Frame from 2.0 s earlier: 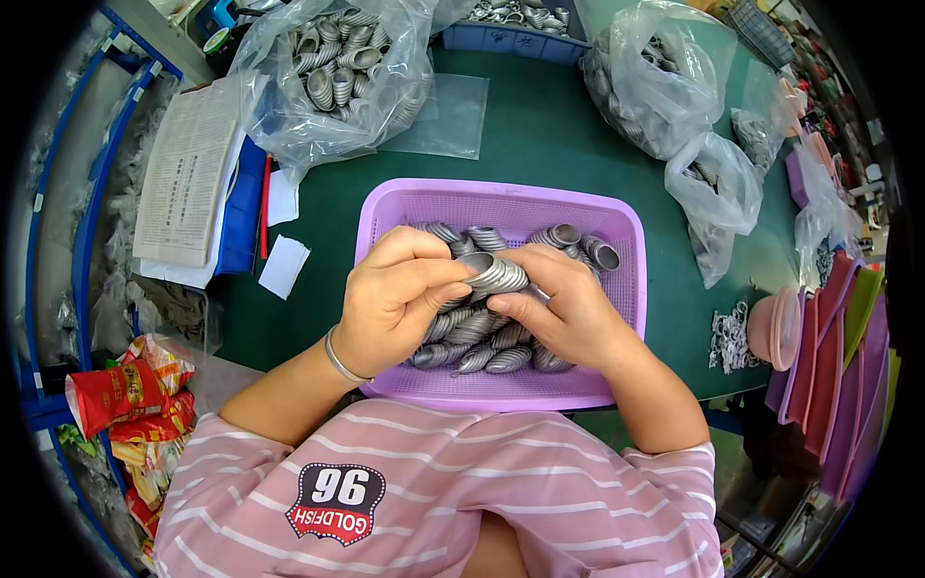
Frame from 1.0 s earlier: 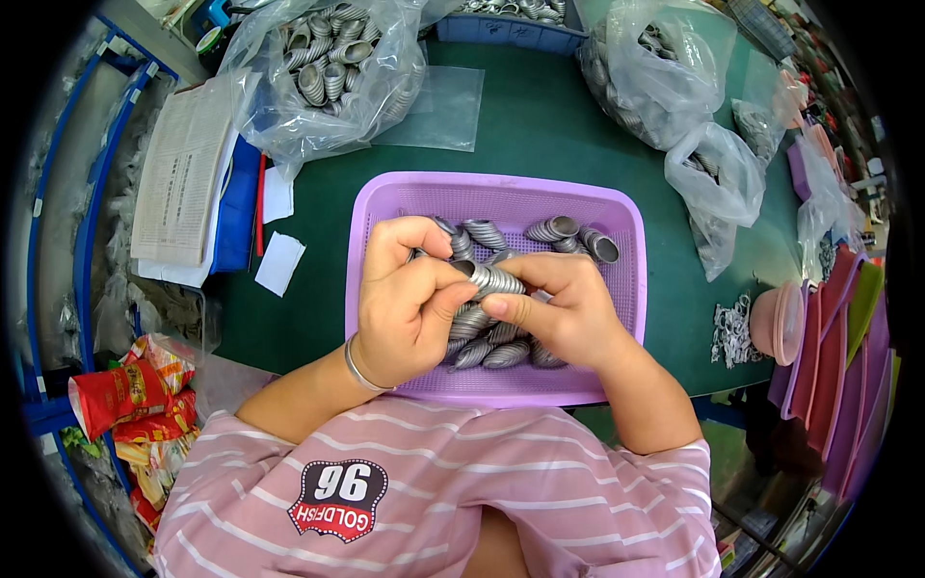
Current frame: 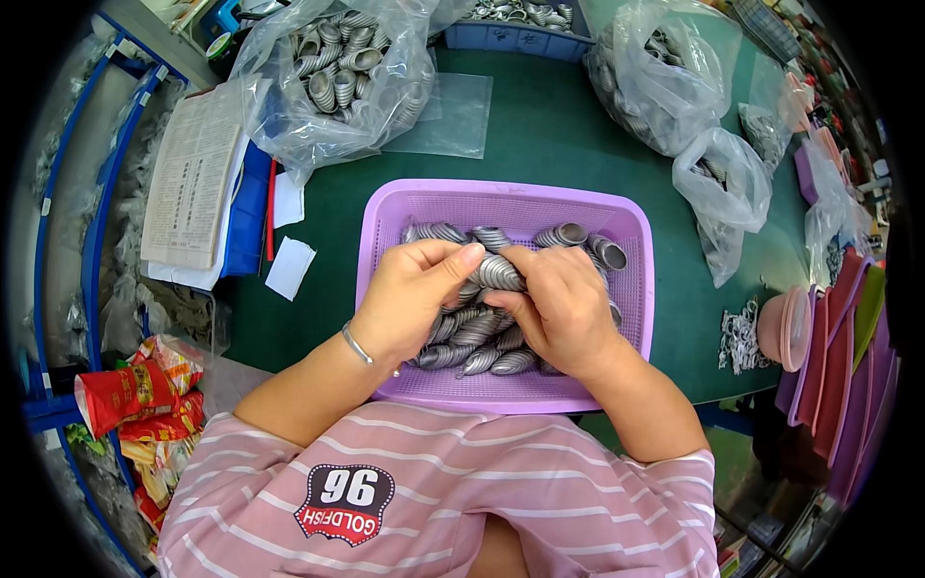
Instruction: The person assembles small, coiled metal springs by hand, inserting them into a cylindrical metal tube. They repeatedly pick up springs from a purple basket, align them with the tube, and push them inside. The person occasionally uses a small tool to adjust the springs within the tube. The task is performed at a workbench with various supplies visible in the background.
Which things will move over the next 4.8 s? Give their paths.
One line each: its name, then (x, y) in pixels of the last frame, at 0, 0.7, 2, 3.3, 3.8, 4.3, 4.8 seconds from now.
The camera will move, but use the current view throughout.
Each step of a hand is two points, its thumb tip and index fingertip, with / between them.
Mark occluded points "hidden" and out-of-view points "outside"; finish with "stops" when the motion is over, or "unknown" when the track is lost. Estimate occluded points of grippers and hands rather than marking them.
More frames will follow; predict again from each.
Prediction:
smooth metal cylinder: hidden hidden (521, 275) (636, 236) (548, 287) (534, 268) (521, 280)
ribbed silver coil piece: (491, 270) (489, 272) (495, 314) (454, 262) (453, 265) (420, 236) (466, 263)
ribbed silver coil piece: (512, 277) (514, 276) (516, 322) (469, 260) (476, 267) hidden hidden
left hand: (477, 239)/(474, 277) (487, 276)/(472, 274) (484, 336)/(485, 319) (446, 265)/(430, 262) (442, 271)/(428, 268) (390, 207)/(416, 216) (486, 273)/(466, 193)
right hand: (492, 295)/(510, 254) (500, 305)/(494, 266) (500, 347)/(517, 333) (576, 306)/(610, 228) (528, 327)/(554, 234) (534, 296)/(545, 231) (504, 301)/(515, 247)

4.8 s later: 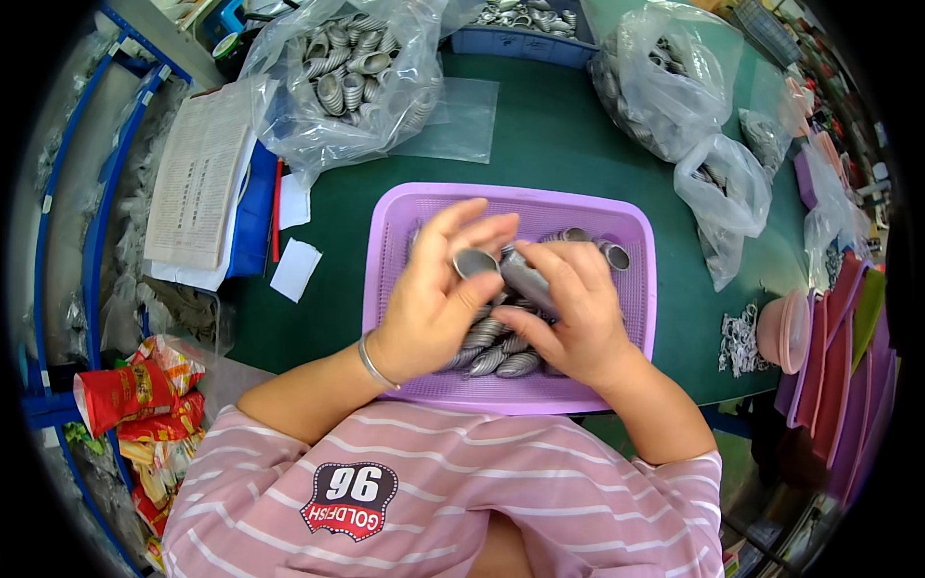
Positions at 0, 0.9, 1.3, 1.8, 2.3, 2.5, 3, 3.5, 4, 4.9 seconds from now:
ribbed silver coil piece: hidden hidden hidden (499, 287) (504, 289) (500, 293) (479, 273) (486, 277) (490, 277) hidden
left hand: (495, 276)/(476, 197) (400, 224)/(393, 194) (469, 266)/(464, 240) (472, 277)/(484, 266) (471, 287)/(478, 271) (476, 301)/(480, 266) (476, 299)/(449, 227) (480, 311)/(472, 261) (470, 294)/(471, 257) (471, 286)/(464, 239)
right hand: (511, 303)/(523, 251) (588, 248)/(590, 230) (479, 321)/(482, 306) (480, 300)/(510, 251) (485, 304)/(511, 260) (487, 312)/(506, 265) (485, 298)/(492, 259) (488, 295)/(496, 254) (494, 298)/(517, 266) (495, 282)/(500, 260)

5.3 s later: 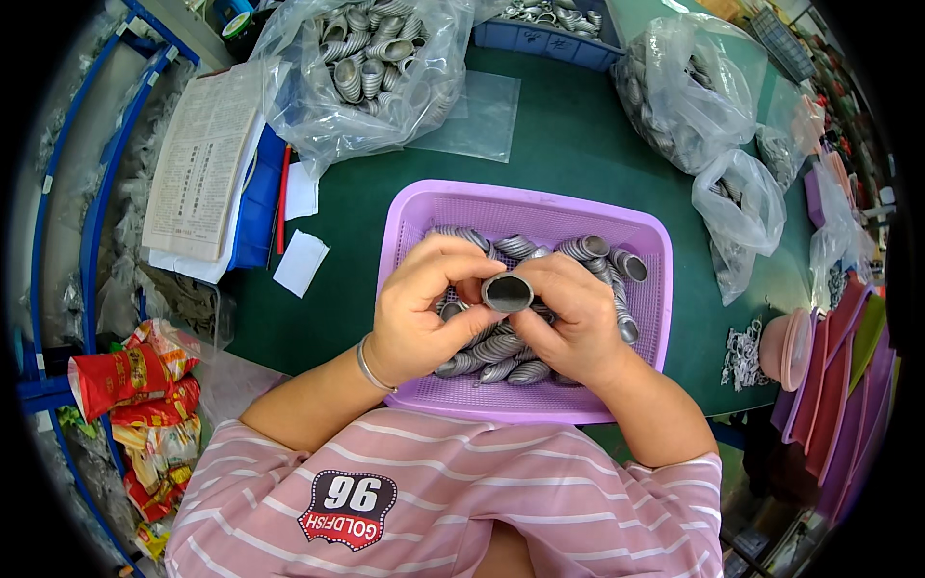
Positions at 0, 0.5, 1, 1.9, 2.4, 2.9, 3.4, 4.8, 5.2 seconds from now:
smooth metal cylinder: (545, 296) (545, 296) (545, 296) (545, 278) (562, 250) (550, 279) hidden (556, 269) (556, 269)
ribbed silver coil piece: (507, 292) (488, 284) (464, 246) hidden hidden hidden hidden hidden hidden
ribbed silver coil piece: hidden hidden hidden hidden (483, 244) (493, 258) (497, 281) (485, 270) (508, 319)
ribbed silver coil piece: hidden hidden hidden hidden (503, 266) (518, 269) (527, 285) (513, 286) (530, 324)
left hand: (496, 308)/(500, 271) (490, 311)/(479, 243) (435, 233)/(469, 232) (480, 314)/(480, 294) (485, 247)/(473, 218) (494, 274)/(491, 244) (495, 302)/(502, 258) (495, 278)/(476, 283) (506, 354)/(489, 321)
right hand: (512, 300)/(510, 282) (560, 256)/(561, 244) (560, 255)/(561, 246) (540, 306)/(564, 264) (552, 277)/(556, 221) (523, 294)/(532, 243) (512, 310)/(513, 272) (497, 307)/(517, 270) (516, 355)/(491, 315)

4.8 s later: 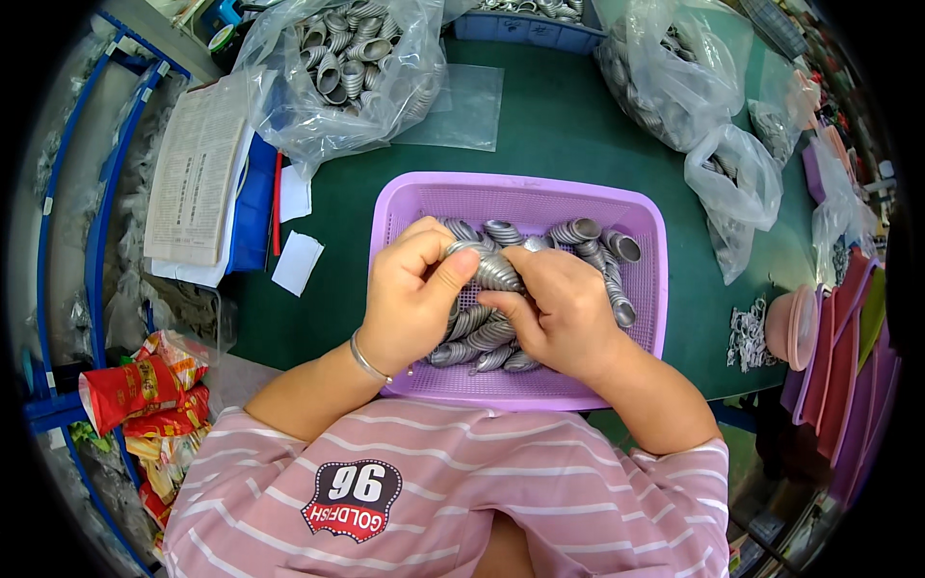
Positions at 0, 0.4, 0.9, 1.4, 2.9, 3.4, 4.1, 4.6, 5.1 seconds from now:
smooth metal cylinder: (539, 247) (539, 247) (539, 247) (539, 247) (594, 242) (749, 284) (749, 229) (545, 302) (536, 290)
ribbed silver coil piece: (470, 257) (494, 304) (503, 350) (486, 353) (481, 244) (471, 247) (466, 268) (485, 314) (453, 268)
ribbed silver coil piece: (499, 272) (517, 308) (527, 344) (515, 353) (504, 241) (495, 244) (488, 257) (532, 275) (480, 131)
left hand: (478, 264)/(462, 270) (493, 339)/(475, 307) (481, 385)/(482, 357) (475, 389)/(466, 350) (466, 259)/(464, 248) (458, 265)/(450, 255) (456, 300)/(445, 280) (469, 357)/(474, 337) (446, 291)/(441, 266)
right hand: (485, 294)/(503, 256) (505, 340)/(480, 302) (518, 369)/(490, 352) (517, 394)/(499, 374) (572, 271)/(604, 213) (584, 306)/(655, 213) (604, 287)/(664, 202) (525, 326)/(534, 275) (532, 315)/(543, 272)

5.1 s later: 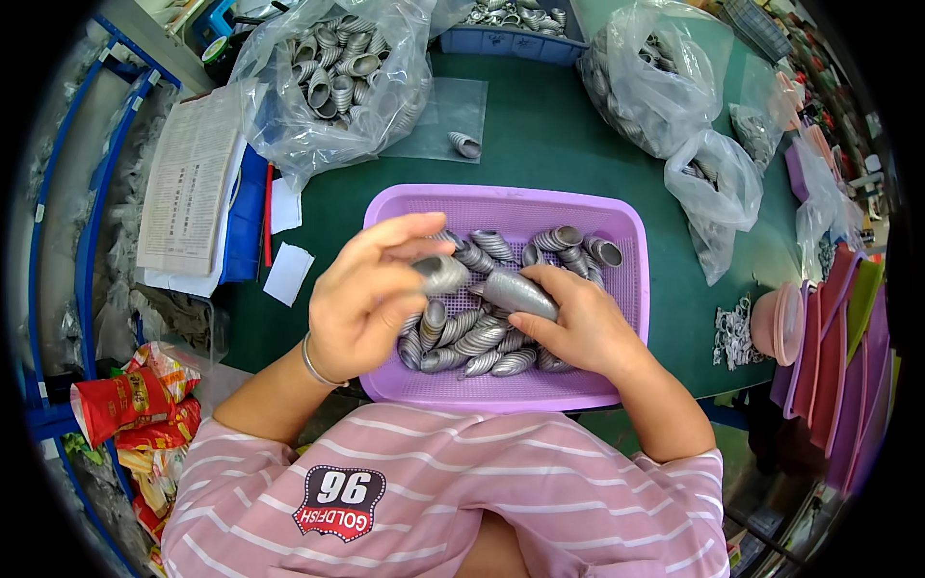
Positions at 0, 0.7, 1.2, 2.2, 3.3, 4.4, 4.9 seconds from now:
ribbed silver coil piece: (441, 275) (447, 284) (452, 291) (466, 262) (518, 272) hidden hidden
ribbed silver coil piece: (465, 144) (504, 204) (531, 251) (535, 268) hidden (474, 284) (458, 270)
left hand: (435, 297)/(429, 274) (467, 285)/(435, 215) (482, 291)/(431, 213) (470, 285)/(462, 232) (474, 290)/(477, 248) (476, 294)/(472, 260) (480, 298)/(467, 246)
right hand: (518, 320)/(527, 279) (454, 156)/(448, 148) (528, 203)/(513, 219) (491, 279)/(492, 245) (493, 303)/(522, 167) (492, 291)/(485, 253) (487, 289)/(492, 260)

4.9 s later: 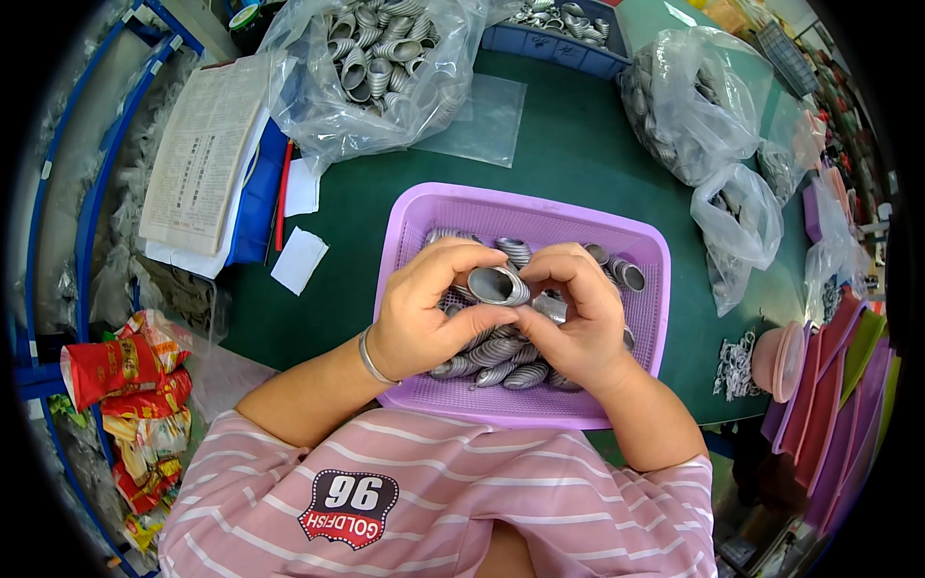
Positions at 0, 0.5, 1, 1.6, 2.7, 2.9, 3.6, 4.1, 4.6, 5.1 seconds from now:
smooth metal cylinder: (549, 308) (549, 308) (547, 323) (581, 273) (572, 261) (568, 265) (559, 271) (561, 273) (552, 274) (678, 271)
ribbed silver coil piece: (497, 286) (507, 267) hidden hidden hidden hidden hidden hidden hidden hidden
ribbed silver coil piece: hidden hidden hidden (493, 233) (491, 282) (492, 270) (477, 306) (486, 251) (500, 229) (499, 255)
left hand: (506, 312)/(501, 257) (483, 276)/(497, 262) (462, 275)/(471, 248) (489, 250)/(495, 229) (469, 286)/(479, 261) (481, 271)/(485, 250) (447, 302)/(434, 289) (463, 246)/(452, 252) (483, 236)/(480, 246) (465, 250)/(462, 243)
right hand: (514, 303)/(524, 275) (526, 283)/(532, 270) (545, 300)/(561, 275) (560, 275)/(572, 265) (552, 275)/(571, 244) (548, 281)/(567, 246) (541, 291)/(560, 255) (540, 297)/(557, 245) (537, 300)/(552, 251) (630, 304)/(687, 216)

